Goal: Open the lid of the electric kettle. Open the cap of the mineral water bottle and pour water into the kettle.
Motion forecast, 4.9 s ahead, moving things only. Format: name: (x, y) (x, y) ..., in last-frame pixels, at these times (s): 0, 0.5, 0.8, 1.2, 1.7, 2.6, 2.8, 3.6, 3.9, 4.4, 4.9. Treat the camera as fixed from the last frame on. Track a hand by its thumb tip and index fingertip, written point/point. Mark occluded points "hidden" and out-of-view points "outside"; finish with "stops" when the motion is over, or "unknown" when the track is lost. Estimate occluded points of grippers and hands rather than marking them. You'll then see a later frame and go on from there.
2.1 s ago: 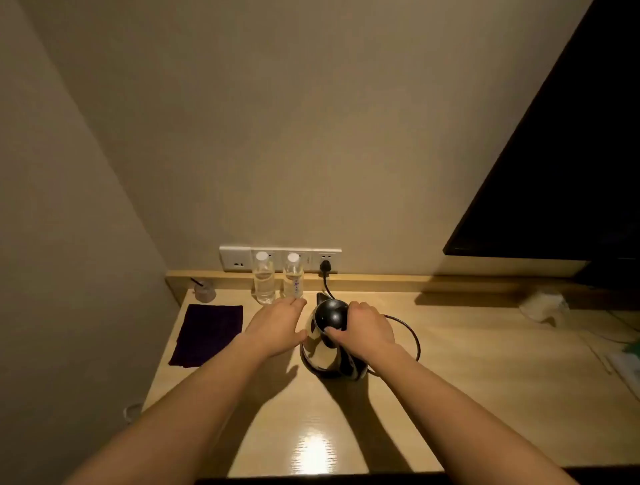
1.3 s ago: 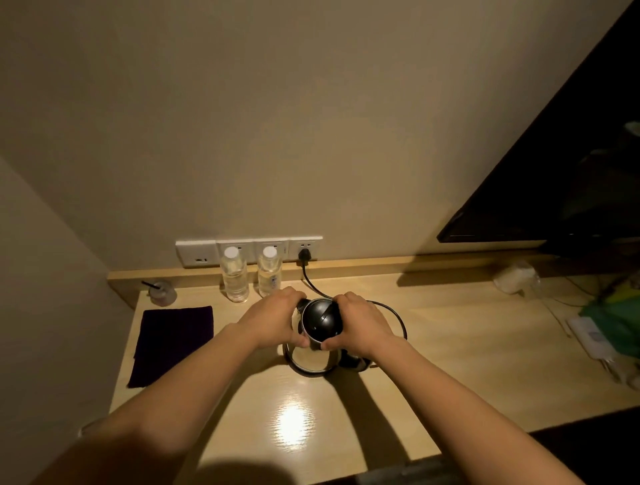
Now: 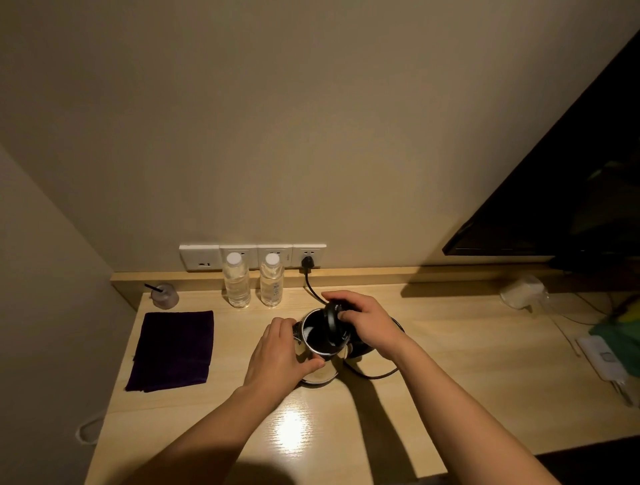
clear plastic water bottle: (237, 283) (237, 283) (237, 283) (237, 283) (240, 280) (220, 333) (232, 331) stops
white bottle cap: (234, 259) (234, 259) (234, 259) (234, 259) (227, 274) (212, 306) (216, 309) (221, 310) (208, 300) (188, 328) (189, 339)
left hand: (323, 357)/(297, 320) (323, 358)/(297, 320) (324, 357)/(297, 320) (252, 290)/(242, 272) (239, 269)/(237, 256) (224, 309)/(211, 307) (217, 315)/(238, 293) (232, 313)/(223, 304) (221, 296)/(206, 299) (193, 338)/(182, 331) (198, 356)/(181, 330)
right hand: (344, 315)/(323, 296) (377, 306)/(362, 294) (377, 300)/(366, 291) (290, 298)/(291, 267) (252, 311)/(251, 286) (199, 339)/(214, 316) (208, 341)/(219, 317) (209, 340)/(222, 316) (202, 342)/(217, 316) (213, 345)/(223, 319) (212, 343)/(224, 317)

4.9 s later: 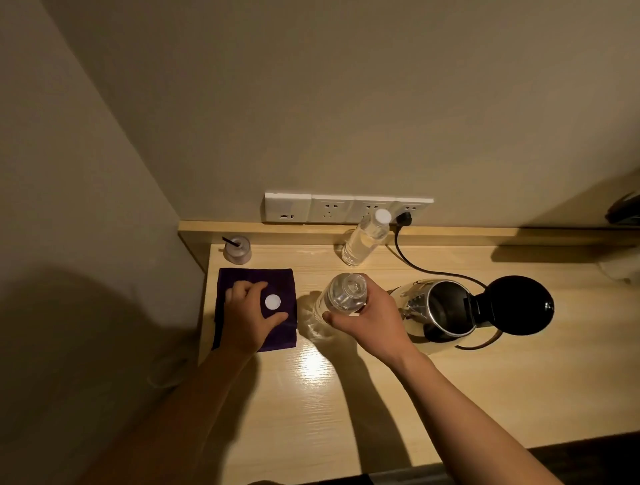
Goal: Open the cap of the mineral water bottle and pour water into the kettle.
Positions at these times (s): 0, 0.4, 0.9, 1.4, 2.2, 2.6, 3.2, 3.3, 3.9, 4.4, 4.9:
clear plastic water bottle: (339, 303) (347, 295) (387, 311) (396, 330) (402, 332) (391, 336) (393, 340) (394, 340) (394, 341) (398, 342) (390, 338)
left hand: (286, 320)/(262, 289) (364, 313)/(345, 271) (408, 330)/(401, 291) (406, 356)/(406, 323) (417, 360)/(412, 325) (417, 367)/(399, 331) (423, 361)/(401, 337) (425, 360)/(402, 338) (424, 355)/(402, 344) (431, 351)/(404, 348) (425, 343)/(394, 343)
right hand: (326, 316)/(336, 286) (329, 316)/(343, 278) (384, 345)/(412, 300) (428, 373)/(445, 359) (412, 367)/(440, 346) stops

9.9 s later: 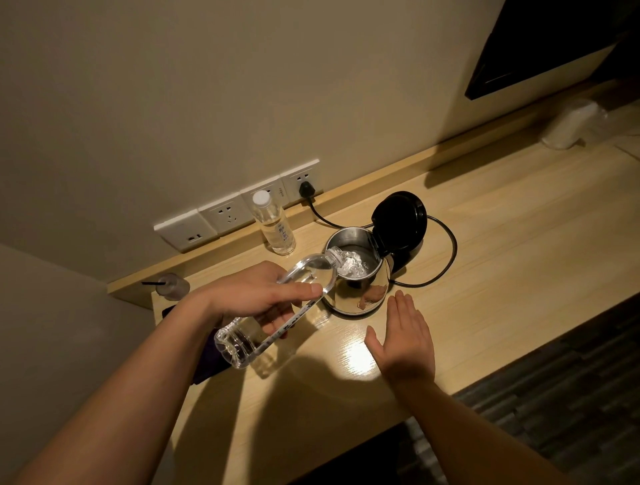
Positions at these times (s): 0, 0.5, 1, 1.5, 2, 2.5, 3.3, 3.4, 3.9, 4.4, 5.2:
clear plastic water bottle: (277, 308) (277, 307) (276, 306) (276, 304) (276, 303) (276, 302) (277, 299) (277, 299) (276, 296) (277, 293) (280, 284)
left hand: (319, 292)/(301, 312) (322, 289)/(301, 311) (320, 289)/(295, 309) (320, 286)/(296, 308) (323, 283)/(299, 310) (325, 280)/(295, 305) (328, 279)/(300, 306) (328, 278)/(300, 304) (327, 274)/(298, 303) (331, 275)/(296, 302) (338, 268)/(293, 293)

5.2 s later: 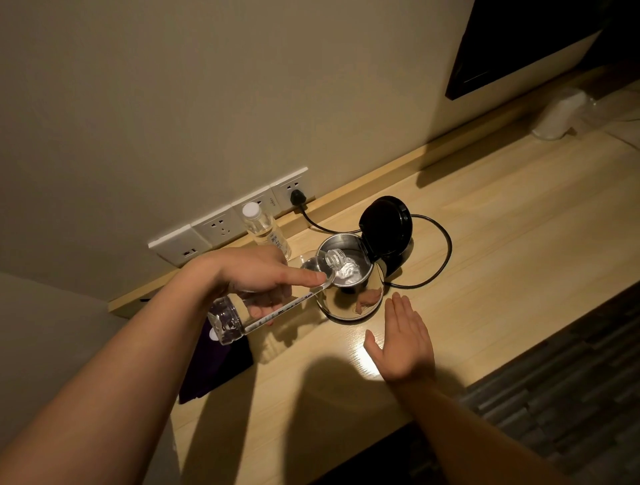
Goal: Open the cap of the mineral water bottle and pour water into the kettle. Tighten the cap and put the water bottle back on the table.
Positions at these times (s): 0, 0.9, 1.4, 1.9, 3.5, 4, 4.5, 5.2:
clear plastic water bottle: (270, 296) (270, 280) (270, 271) (273, 262) (226, 332) (235, 333) (229, 329) (210, 322)
white bottle cap: (215, 334) (215, 334) (215, 334) (215, 334) (215, 334) (216, 332) (193, 310) (175, 298)
left hand: (326, 277)/(284, 304) (330, 276)/(284, 285) (329, 274)/(282, 275) (333, 271)/(289, 264) (209, 325)/(228, 323) (220, 346)/(212, 334) (198, 317)/(198, 304) (180, 297)/(180, 299)
right hand: (370, 333)/(393, 304) (370, 332)/(392, 304) (370, 332)/(391, 305) (369, 333)/(390, 306) (204, 322)/(225, 298) (221, 324)/(234, 295) (207, 332)/(228, 301) (190, 332)/(208, 292)

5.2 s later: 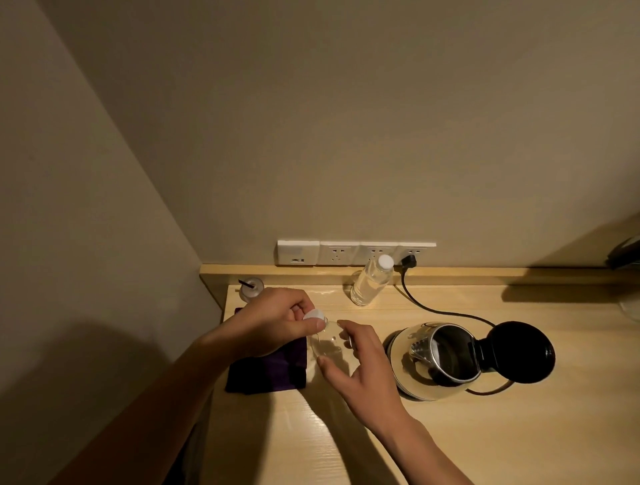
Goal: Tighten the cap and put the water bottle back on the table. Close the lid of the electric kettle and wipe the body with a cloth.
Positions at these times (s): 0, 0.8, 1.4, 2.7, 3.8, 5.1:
clear plastic water bottle: (331, 352) (345, 343) (353, 375) (330, 279) stops
white bottle cap: (314, 317) (335, 286) (352, 290) (334, 257) stops
left hand: (325, 321)/(316, 319) (346, 285)/(329, 288) (355, 286)/(356, 289) (336, 259)/(338, 252) (445, 381)/(435, 322) (440, 342)/(440, 329)
right hand: (322, 357)/(335, 322) (333, 329)/(339, 301) (331, 337)/(316, 329) (323, 287)/(333, 281) (527, 383)/(550, 337) (453, 375)/(456, 322)

